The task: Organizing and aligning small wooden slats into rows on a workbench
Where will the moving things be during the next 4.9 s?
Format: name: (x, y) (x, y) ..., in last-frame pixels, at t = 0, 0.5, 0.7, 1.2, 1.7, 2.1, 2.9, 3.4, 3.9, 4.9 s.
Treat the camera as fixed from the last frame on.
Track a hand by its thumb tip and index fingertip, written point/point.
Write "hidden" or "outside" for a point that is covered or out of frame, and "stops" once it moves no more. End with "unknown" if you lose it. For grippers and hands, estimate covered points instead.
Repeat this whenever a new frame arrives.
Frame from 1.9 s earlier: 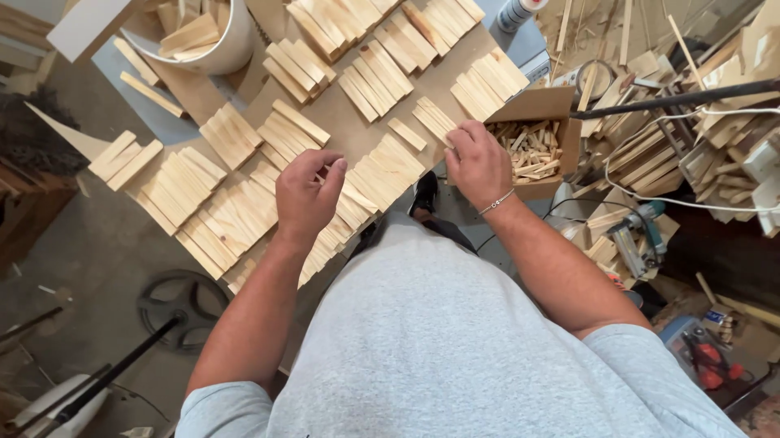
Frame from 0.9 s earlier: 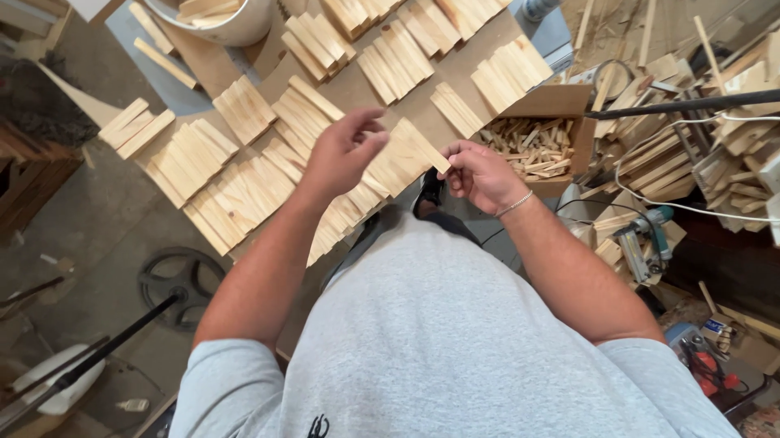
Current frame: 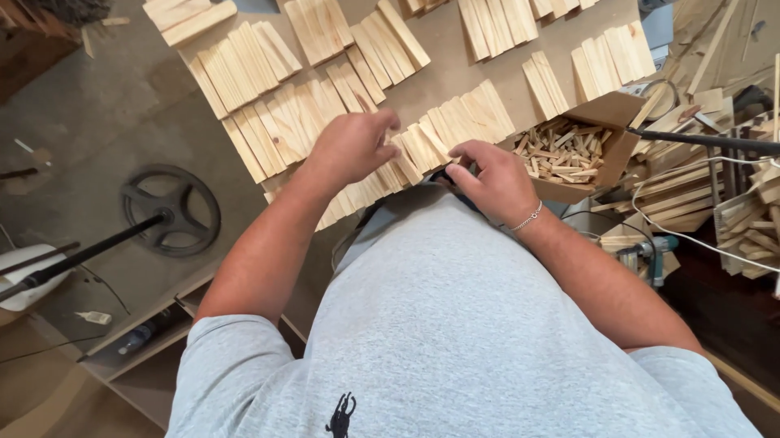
pale pine slat: (551, 82) (551, 82) (551, 82) (551, 82) (532, 91) (531, 91) (541, 122) (575, 74) (582, 71) (581, 74)
thin pine slat: (539, 89) (539, 89) (539, 89) (539, 89) (518, 98) (519, 96) (521, 126) (539, 90) (545, 86) (523, 90)
left hand: (394, 155)/(394, 134) (300, 98)/(300, 102) (243, 95)/(245, 100) (258, 116)/(259, 121) (274, 116)/(274, 119) (296, 110)/(294, 108) (550, 116)/(535, 128) (562, 68)/(557, 94) (570, 63)/(570, 90) (534, 77)/(541, 76)
right hand: (449, 168)/(451, 153) (448, 178)/(445, 154) (492, 154)/(491, 139) (538, 123)/(566, 108) (525, 129)/(543, 121) (531, 124)/(543, 118) (557, 139)/(539, 142) (583, 101)/(564, 115) (584, 114)/(576, 106) (592, 108)/(598, 95)

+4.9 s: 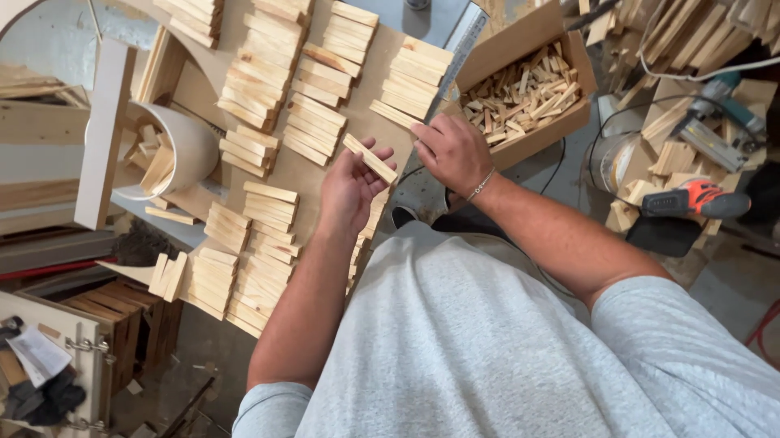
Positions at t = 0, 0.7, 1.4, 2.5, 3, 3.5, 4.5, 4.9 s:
pale pine slat: (396, 117) (398, 124) (381, 137) (334, 224) (336, 224) (342, 220) (304, 142) (306, 145)
thin pine slat: (370, 159) (350, 209) (336, 221) (322, 244) (322, 238) (334, 234) (292, 282) (282, 293)
left hand: (359, 154)/(372, 142) (341, 213)/(350, 193) (325, 225)/(336, 205) (321, 245)/(319, 238) (324, 243)/(325, 232) (337, 233)/(337, 224) (281, 281)/(287, 271) (271, 294)/(277, 285)
right hand: (415, 140)/(413, 126) (405, 153)/(410, 151) (385, 165)/(402, 161) (346, 248)/(348, 231) (350, 245)/(352, 231) (354, 244)/(356, 230) (310, 162)/(318, 149) (317, 143)/(323, 133)

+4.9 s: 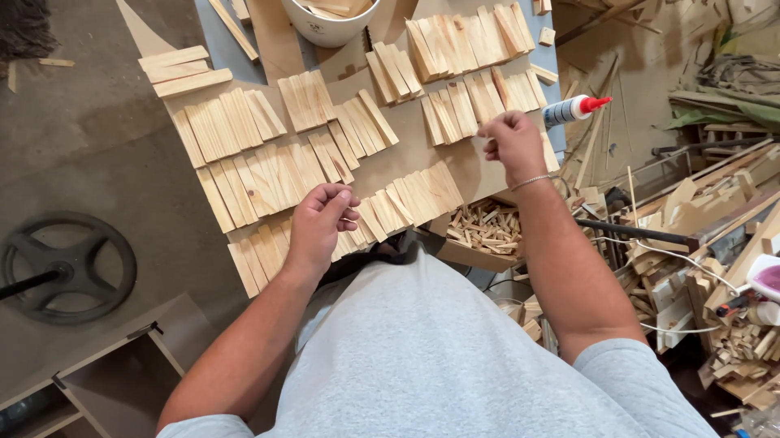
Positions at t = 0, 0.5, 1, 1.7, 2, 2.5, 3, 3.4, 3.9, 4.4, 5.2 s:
thin pine slat: (347, 202) (350, 185) (384, 176) (347, 187) (346, 191) (386, 184) (426, 184) (438, 188) (447, 190) (443, 190) (446, 200)
pale pine slat: (431, 122) (434, 123) (433, 125) (419, 187) (455, 172) (488, 172) (483, 173) (484, 172) (490, 167) (505, 166) (501, 166)
left hand: (345, 194)/(349, 191) (359, 187)/(361, 183) (396, 174)/(395, 182) (357, 185)/(359, 189) (362, 192)/(363, 194) (401, 187)/(401, 191) (439, 189)/(436, 194) (450, 193)/(448, 195) (458, 194)/(455, 197) (455, 194)/(452, 196) (458, 211)/(458, 203)
right hand: (483, 129)/(490, 128) (439, 130)/(449, 130) (438, 168)/(438, 142) (431, 177)/(422, 168) (461, 186)/(463, 176) (498, 201)/(506, 198) (494, 194)/(504, 192) (509, 191)/(493, 198) (498, 188)/(511, 191) (510, 185)/(527, 184) (476, 222)/(485, 213)

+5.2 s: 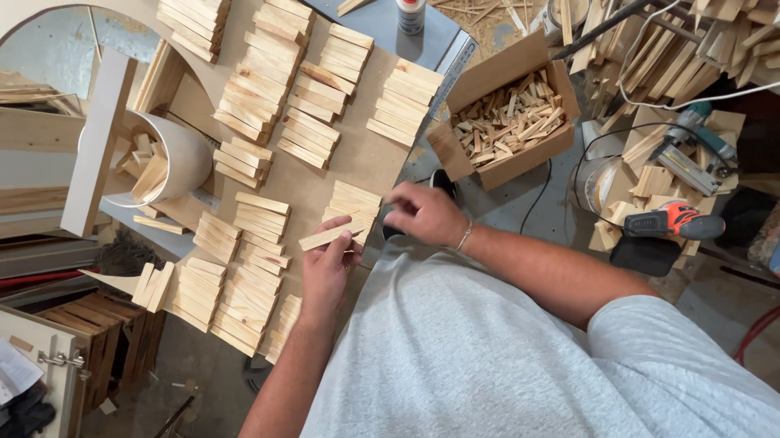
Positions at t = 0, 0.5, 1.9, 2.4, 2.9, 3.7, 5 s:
thin pine slat: (331, 235) (351, 212) (382, 143) (381, 145) (390, 153) (384, 141) (392, 132)
left hand: (349, 234)/(350, 222) (353, 212)/(356, 216) (398, 178)/(391, 156) (392, 171)/(386, 143) (386, 168)/(383, 146) (388, 153)/(382, 146) (393, 169)/(389, 162)
right hand: (385, 218)/(390, 201) (374, 224)/(373, 206) (408, 156)/(411, 155) (409, 161)/(412, 156) (403, 163)/(410, 162) (405, 159)/(411, 155) (399, 176)/(401, 158)

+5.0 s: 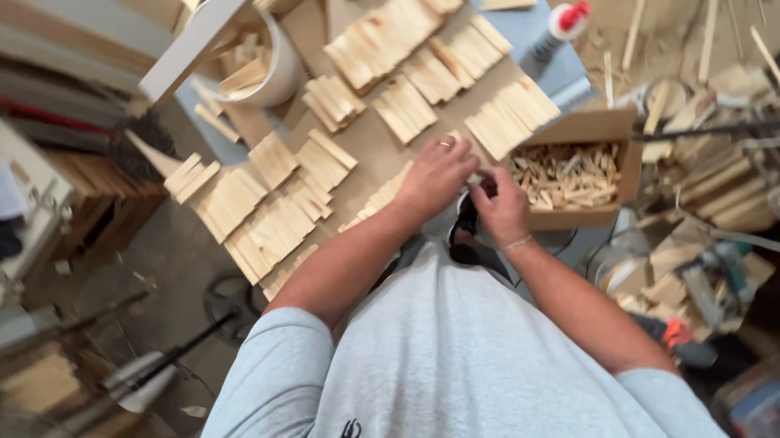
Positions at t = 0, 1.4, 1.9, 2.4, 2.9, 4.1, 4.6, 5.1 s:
bunch of pine slats: (513, 116) (513, 116) (513, 116) (504, 126) (493, 128) (495, 130) (497, 136) (467, 133)
small pine slat: hidden hidden (532, 102) (532, 102) (518, 115) (523, 115) stops
left hand: (472, 177)/(472, 170) (352, 255)/(350, 254) (479, 193)/(470, 174) (511, 164)/(501, 144) (504, 156)/(477, 125) (513, 144)/(484, 124) (523, 154)/(494, 126) (498, 148)/(457, 121)
right hand: (472, 186)/(481, 171) (470, 170)/(508, 126) (521, 176)/(546, 129) (528, 168)/(532, 131) (528, 169)/(520, 137) (521, 145)/(527, 133) (526, 131)/(545, 103) (529, 131)/(549, 95)

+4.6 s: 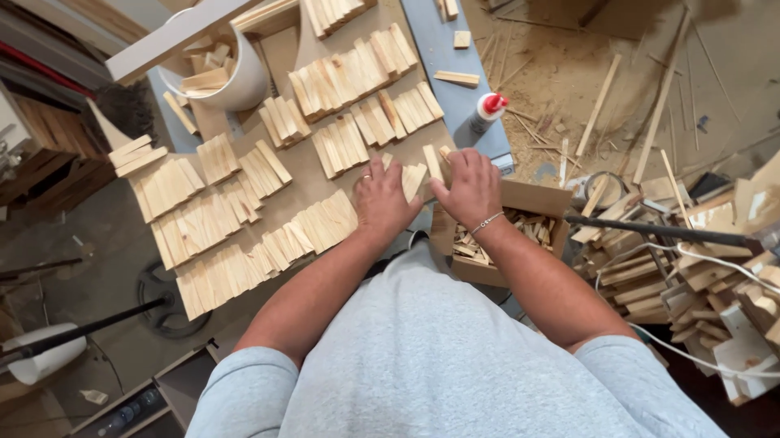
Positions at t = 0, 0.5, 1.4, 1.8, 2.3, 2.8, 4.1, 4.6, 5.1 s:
bunch of pine slats: (400, 179) (365, 169) (174, 64) (174, 66) (174, 66) (174, 66) hidden hidden hidden
small pine slat: (433, 163) (433, 163) (433, 163) (433, 163) (443, 163) (453, 168) (400, 164) hidden hidden
small knotted pine slat: (447, 155) (447, 155) (447, 155) (447, 155) (454, 161) (462, 164) (410, 159) hidden hidden
left hand: (420, 200)/(398, 170) (389, 188)/(362, 157) (236, 112)/(210, 74) (232, 109)/(216, 72) (248, 178)/(236, 156) (241, 197)/(231, 177) (420, 322)/(394, 310) (439, 317)/(427, 303) (440, 303)/(433, 299)
right hand: (431, 181)/(451, 162) (430, 181)/(452, 155) (427, 233)/(445, 222) (440, 194)/(459, 181) (433, 177)/(450, 168) (439, 186)/(451, 181) (510, 319)/(515, 315) (493, 266)/(497, 257) (487, 249)/(491, 246)

